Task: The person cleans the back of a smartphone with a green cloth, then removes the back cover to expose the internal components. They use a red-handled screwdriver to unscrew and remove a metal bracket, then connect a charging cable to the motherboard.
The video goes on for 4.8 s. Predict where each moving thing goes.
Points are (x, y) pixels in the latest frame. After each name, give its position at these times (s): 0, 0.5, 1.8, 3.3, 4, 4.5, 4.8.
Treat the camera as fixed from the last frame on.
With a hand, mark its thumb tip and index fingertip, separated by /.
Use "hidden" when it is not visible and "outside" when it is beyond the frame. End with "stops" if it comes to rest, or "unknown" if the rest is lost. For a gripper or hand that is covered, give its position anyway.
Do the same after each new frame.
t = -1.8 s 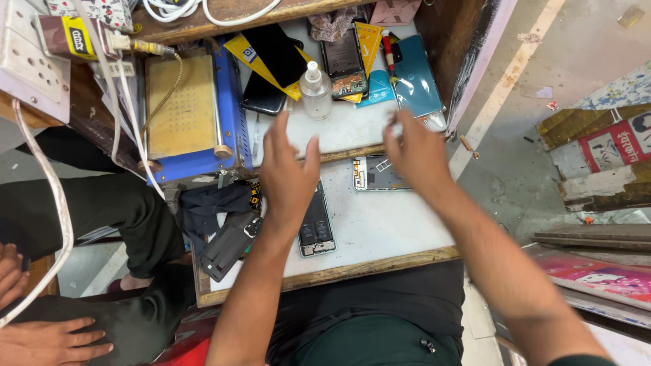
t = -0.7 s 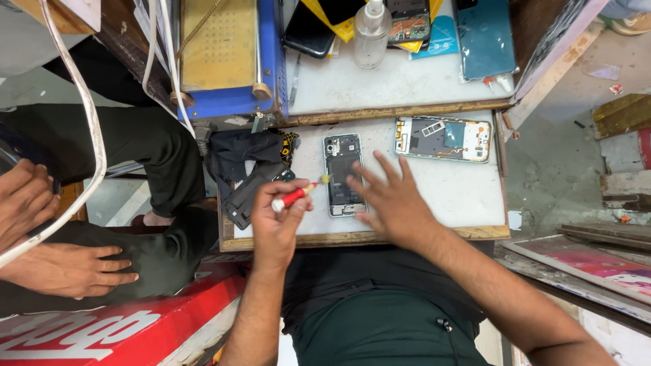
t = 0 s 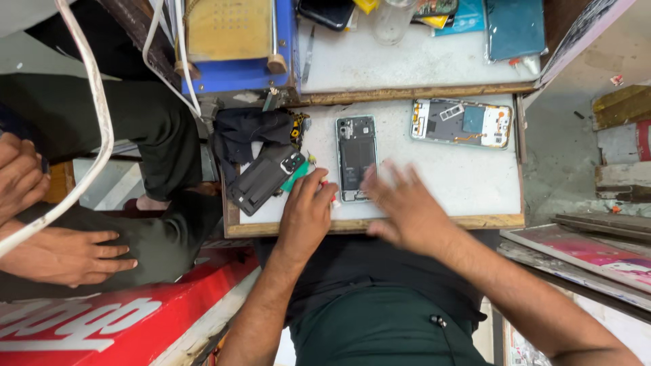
red-handled screwdriver: (323, 184) (340, 194) (353, 197) hidden (323, 193) (319, 201) (335, 200)
left hand: (326, 198)/(332, 186) (346, 196)/(335, 177) (355, 211)/(359, 199) (360, 199)/(366, 183) (339, 192)/(323, 179) (335, 201)/(317, 184) (349, 201)/(336, 184)
right hand: (369, 230)/(364, 183) (376, 205)/(373, 172) (386, 201)/(368, 175) (374, 207)/(369, 189) (364, 204)/(361, 196) (388, 178)/(392, 171) (409, 167)/(421, 169)

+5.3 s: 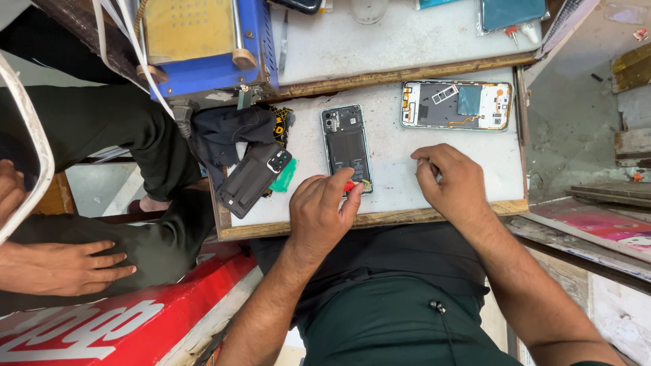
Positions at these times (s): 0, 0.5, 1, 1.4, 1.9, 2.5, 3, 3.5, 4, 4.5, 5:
red-handled screwdriver: (349, 186) hidden hidden hidden hidden hidden (351, 177) (329, 194) (332, 196) hidden hidden
left hand: (361, 185)/(348, 170) (368, 184)/(376, 167) (370, 184)/(395, 161) (378, 177)/(381, 153) (378, 179)/(379, 162) (375, 180)/(382, 163) (368, 176)/(353, 160) (346, 190)/(328, 179) (348, 190)/(334, 181) (353, 201)/(359, 185) (349, 199)/(357, 182)
right hand: (424, 163)/(417, 156) (427, 160)/(421, 153) (416, 170)/(414, 164) (397, 180)/(389, 159) (384, 185)/(382, 174) (383, 186)/(381, 175) (380, 189)/(378, 178) (379, 187)/(383, 178) (392, 175)/(398, 169) (461, 176)/(446, 168) (486, 347)/(461, 346)

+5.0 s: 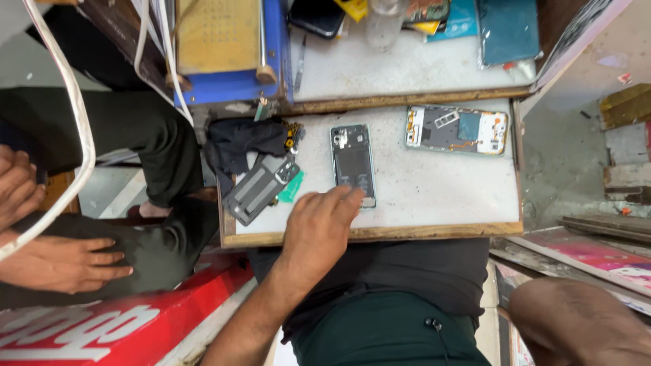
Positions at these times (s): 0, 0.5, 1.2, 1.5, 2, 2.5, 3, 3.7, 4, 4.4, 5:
red-handled screwdriver: hidden hidden hidden (323, 207) (304, 210) (314, 213) (313, 214) (318, 212) (336, 206) hidden hidden
left hand: (350, 214)/(359, 198) (358, 210)/(357, 195) (355, 214)/(350, 198) (341, 202)/(322, 194) (323, 204)/(303, 196) (333, 208)/(313, 198) (332, 209)/(312, 200) (337, 208)/(318, 197) (351, 205)/(336, 192) (357, 216)/(362, 202) (359, 211)/(370, 194)
right hand: (487, 355)/(463, 353) (478, 364)/(464, 364) (452, 312)/(448, 307) (365, 216)/(360, 205) (362, 213)/(360, 206) (361, 214)/(359, 204) (362, 213)/(358, 203) (376, 193)/(379, 180) (423, 175)/(424, 171) (428, 176)/(422, 172) (401, 267)/(394, 250)

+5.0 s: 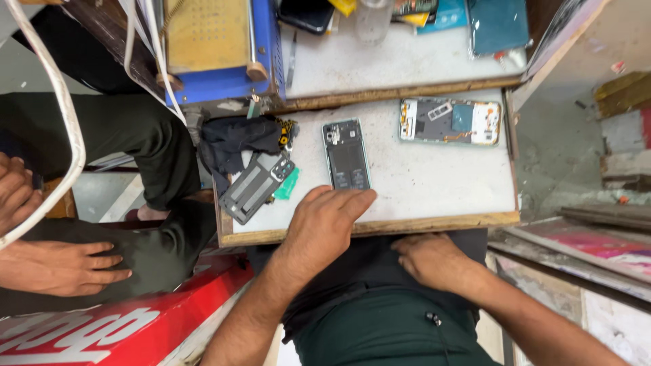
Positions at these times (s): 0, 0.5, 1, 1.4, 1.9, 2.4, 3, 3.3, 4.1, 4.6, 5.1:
red-handled screwdriver: hidden hidden hidden (346, 197) (307, 208) (309, 206) (316, 205) (322, 206) hidden hidden hidden
left hand: (356, 207)/(366, 189) (356, 202)/(370, 188) (360, 207)/(367, 187) (357, 199)/(347, 180) (322, 206)/(305, 189) (325, 205)/(308, 187) (332, 205)/(316, 188) (339, 205)/(323, 188) (368, 216)/(378, 203) (368, 201)/(378, 185) (368, 205)/(379, 188)
right hand: (401, 262)/(393, 245) (395, 216)/(389, 194) (388, 211)/(381, 188) (394, 258)/(394, 252) (373, 213)/(367, 204) (367, 212)/(365, 203) (364, 207)/(364, 200) (377, 200)/(377, 191) (399, 193)/(391, 187) (388, 201)/(384, 191) (384, 205)/(385, 196)

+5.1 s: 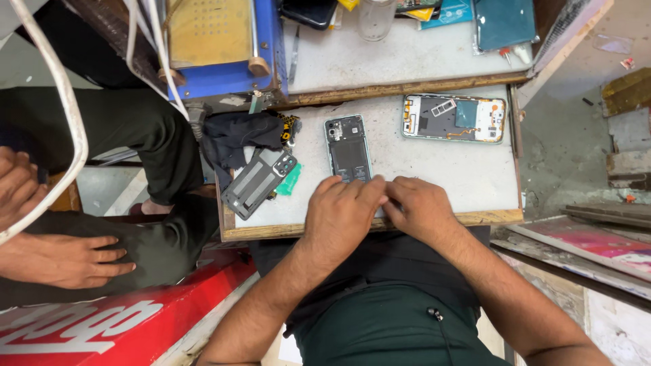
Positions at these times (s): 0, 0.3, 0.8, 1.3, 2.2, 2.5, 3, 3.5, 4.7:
red-handled screwdriver: hidden hidden hidden (362, 193) (308, 194) (306, 200) stops
left hand: (370, 201)/(382, 185) (373, 203)/(387, 187) (373, 201)/(384, 183) (376, 189)/(365, 174) (318, 203)/(311, 201) (352, 206)/(346, 202) (356, 206)/(352, 200) (358, 205)/(353, 198) (367, 202)/(359, 187)
right hand: (386, 202)/(388, 193) (389, 201)/(391, 195) (391, 202)/(387, 193) (386, 201)/(381, 187) (389, 206)/(385, 194) (389, 202)/(388, 195) (388, 201)/(386, 191) (388, 202)/(386, 188) (419, 175)/(426, 169)

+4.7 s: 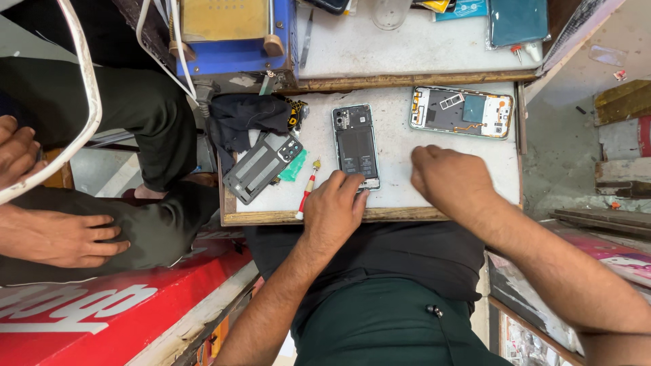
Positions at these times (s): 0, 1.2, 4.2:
small metal bracket: (366, 184) (375, 186) (419, 162)
right hand: (419, 170)/(426, 165) (376, 197)/(376, 179) (383, 196)/(379, 189)

